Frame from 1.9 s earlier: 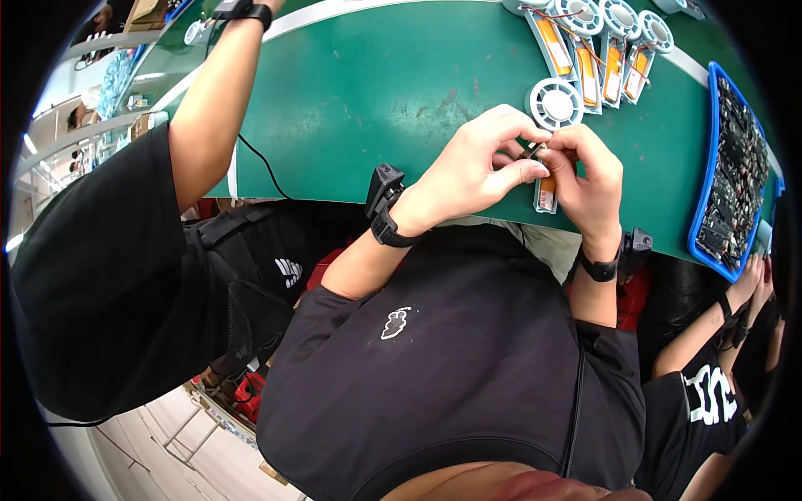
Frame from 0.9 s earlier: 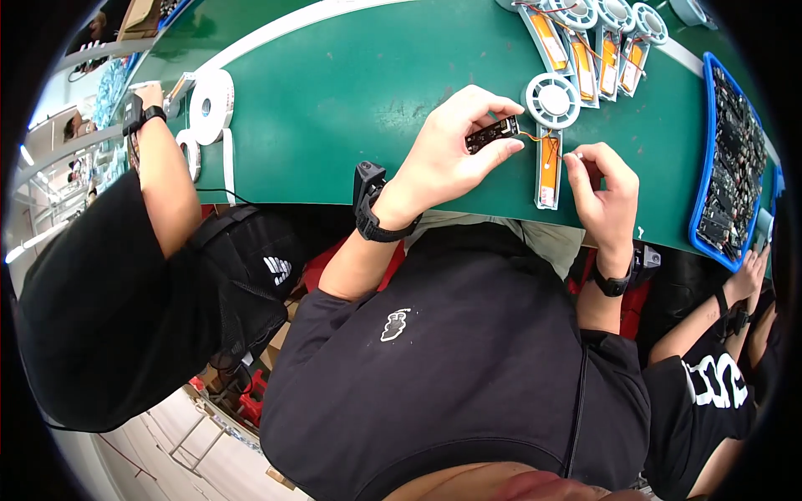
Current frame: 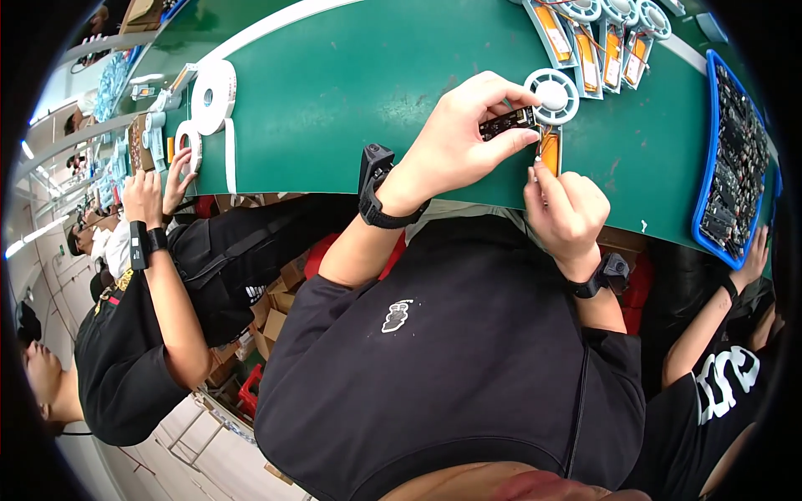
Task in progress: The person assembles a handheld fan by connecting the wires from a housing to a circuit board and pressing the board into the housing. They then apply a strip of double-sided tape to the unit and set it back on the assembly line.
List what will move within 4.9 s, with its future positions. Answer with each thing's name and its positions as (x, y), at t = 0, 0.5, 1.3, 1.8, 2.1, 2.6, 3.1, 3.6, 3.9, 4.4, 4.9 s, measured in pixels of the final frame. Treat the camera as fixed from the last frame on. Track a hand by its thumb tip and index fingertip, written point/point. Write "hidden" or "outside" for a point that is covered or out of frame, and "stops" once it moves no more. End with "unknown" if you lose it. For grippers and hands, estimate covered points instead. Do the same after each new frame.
black circuit board: (508, 123) (501, 121) (528, 131) (535, 141) (531, 145) (530, 128) (501, 124) (526, 149) (530, 145) (513, 148) (511, 162)
left hand: (530, 137)/(532, 103) (522, 140)/(526, 103) (539, 152)/(549, 120) (534, 150)/(548, 129) (536, 158)/(552, 136) (547, 149)/(565, 136) (503, 132)/(517, 107) (540, 165)/(552, 130) (539, 168)/(552, 132) (518, 164)/(528, 139) (511, 169)/(521, 148)
right hand: (537, 169)/(540, 160) (566, 134)/(569, 118) (558, 138)/(556, 123) (557, 146)/(554, 134) (557, 151)/(553, 139) (560, 156)/(560, 133) (563, 157)/(563, 148) (559, 146)/(560, 131) (561, 150)/(560, 135) (540, 154)/(550, 150) (540, 152)/(552, 148)

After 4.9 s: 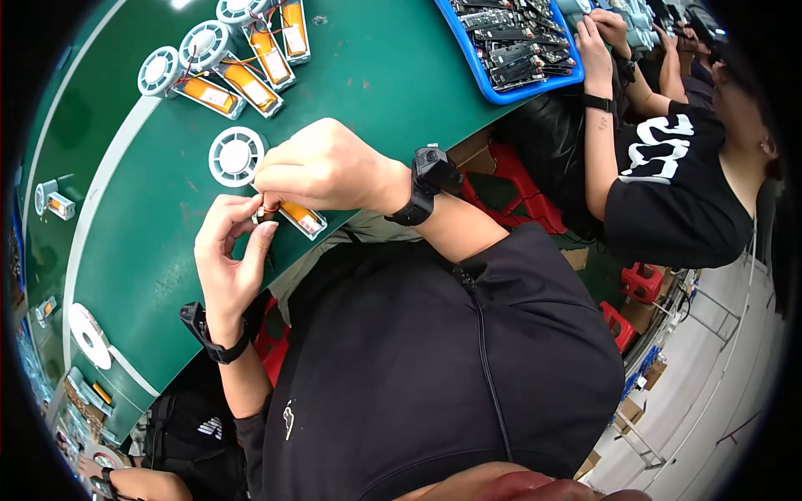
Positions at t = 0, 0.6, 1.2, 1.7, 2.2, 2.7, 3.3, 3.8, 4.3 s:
light blue fan housing with battery: (257, 175) (257, 175) (257, 175) (257, 175) (276, 186) (268, 167) (274, 167) (278, 171) (269, 179)
black circuit board: (263, 223) (263, 223) (258, 225) (265, 244) hidden hidden (279, 138) (301, 158) (295, 172)
left hand: (268, 227)/(261, 203) (267, 225)/(258, 196) (262, 230)/(253, 202) (234, 204)/(230, 189) (252, 150)/(255, 119) (260, 147)/(254, 142) (264, 150)/(263, 146) (258, 157)/(256, 153) (235, 186)/(237, 182)
right hand: (271, 197)/(274, 188) (272, 197)/(273, 190) (266, 191)/(277, 185) (265, 215)/(276, 187) (275, 179)/(289, 180) (278, 132)/(283, 110) (288, 156)/(290, 142) (316, 176)/(306, 149) (520, 145)/(553, 136)

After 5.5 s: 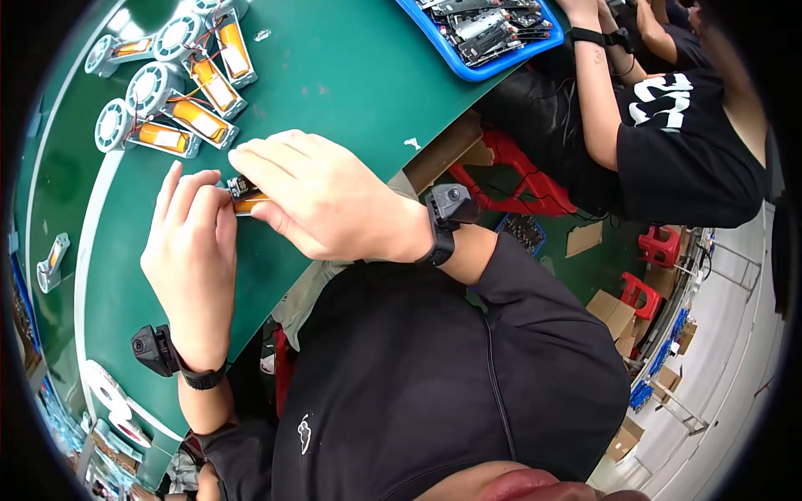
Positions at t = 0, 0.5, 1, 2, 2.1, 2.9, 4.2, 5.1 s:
light blue fan housing with battery: (238, 203) (220, 206) (215, 196) (89, 220) (59, 195) hidden hidden hidden
black circuit board: (242, 187) (245, 197) (247, 196) (201, 161) (163, 128) hidden hidden hidden
light blue fan housing with battery: (117, 53) (117, 53) (117, 53) (117, 53) (117, 53) outside (271, 174) (271, 174)
black circuit board: hidden hidden hidden hidden hidden hidden (500, 19) (269, 256)
left hand: (219, 205)/(219, 198) (221, 227)/(224, 208) (218, 228)/(219, 211) (159, 205)/(147, 206) (121, 189)/(108, 192) outside (250, 259)/(271, 237) (267, 251)/(254, 247)
right hand: (261, 211)/(244, 172) (257, 212)/(241, 186) (258, 213)/(249, 187) (319, 140)/(295, 139) (327, 132)/(299, 136) (292, 157)/(283, 161) (505, 13)/(517, 9) (308, 200)/(299, 182)

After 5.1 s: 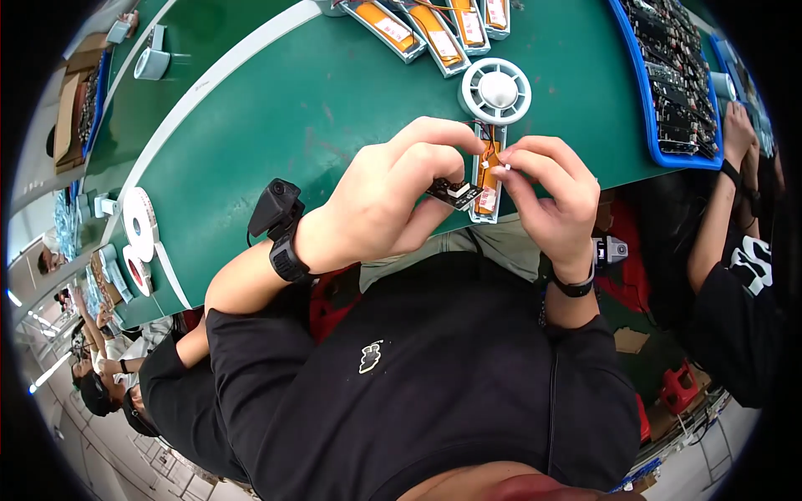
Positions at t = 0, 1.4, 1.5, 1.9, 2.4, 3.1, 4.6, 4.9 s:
black circuit board: (454, 192) (442, 171) (448, 172) (446, 178) (440, 157) (479, 143) (431, 156) (426, 147)
left hand: (445, 185)/(454, 175) (439, 169)/(455, 136) (446, 173)/(464, 143) (450, 176)/(468, 150) (442, 160)/(453, 129) (480, 163)/(502, 122) (459, 191)/(474, 162) (442, 196)/(457, 178)
right hand: (502, 167)/(510, 148) (465, 155)/(484, 152) (473, 155)/(495, 155) (471, 152)/(499, 152) (482, 165)/(495, 159) (508, 150)/(506, 136) (485, 168)/(475, 157) (459, 191)/(455, 174)

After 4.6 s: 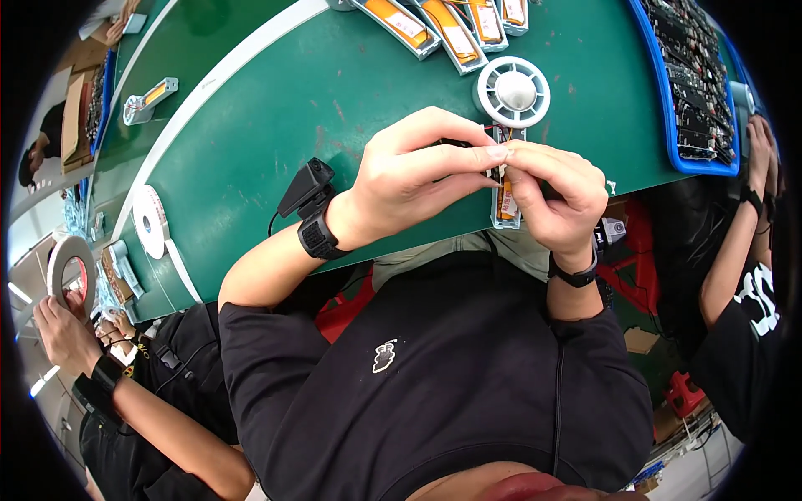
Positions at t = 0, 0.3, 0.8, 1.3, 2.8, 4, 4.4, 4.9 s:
light blue fan housing with battery: (510, 134) (510, 134) (510, 134) (510, 134) (510, 134) (510, 134) (523, 123) (508, 140)
black circuit board: (461, 147) (456, 138) (448, 123) (440, 109) (440, 109) (536, 197) (551, 206) (560, 130)
left hand: (484, 183)/(503, 154) (468, 187)/(486, 168) (444, 186)/(469, 180) (476, 202)/(496, 183) (454, 166)/(473, 153) (506, 190)/(543, 165) (516, 186)/(523, 182) (531, 162)/(522, 153)
right hand: (510, 161)/(502, 150) (485, 182)/(483, 165) (493, 141)/(469, 121) (518, 171)/(516, 157) (488, 190)/(474, 159) (497, 192)/(502, 176) (550, 217)/(563, 204) (563, 146)/(567, 133)

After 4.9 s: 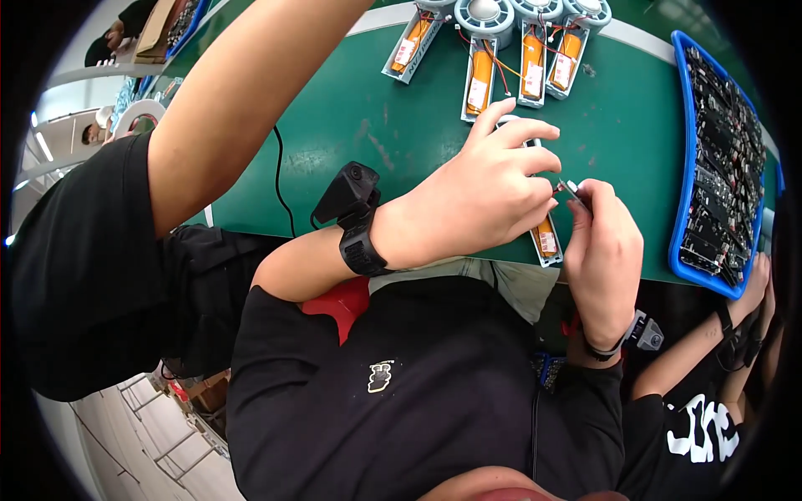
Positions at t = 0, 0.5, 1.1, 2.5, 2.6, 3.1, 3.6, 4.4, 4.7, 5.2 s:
light blue fan housing with battery: (529, 188) (546, 176) (542, 173) (552, 181) (552, 182) (546, 185) (541, 183) (557, 185) (546, 191) outside
black circuit board: (574, 194) (575, 219) (580, 196) (586, 211) (587, 214) (585, 217) (571, 208) (569, 216) (558, 224) outside
left hand: (539, 212)/(534, 201) (535, 196)/(532, 183) (521, 188)/(527, 173) (527, 195)/(540, 183) (528, 197)/(540, 184) (527, 192)/(542, 183) (518, 193)/(529, 183) (537, 197)/(546, 189) (519, 203)/(523, 200) outside
right hand: (573, 210)/(581, 200) (566, 221)/(569, 188) (573, 198)/(580, 170) (577, 212)/(575, 191) (576, 217)/(577, 193) (574, 218)/(583, 191) (562, 211)/(569, 187) (577, 228)/(571, 193) (583, 217)/(574, 187) (608, 247)/(594, 266)

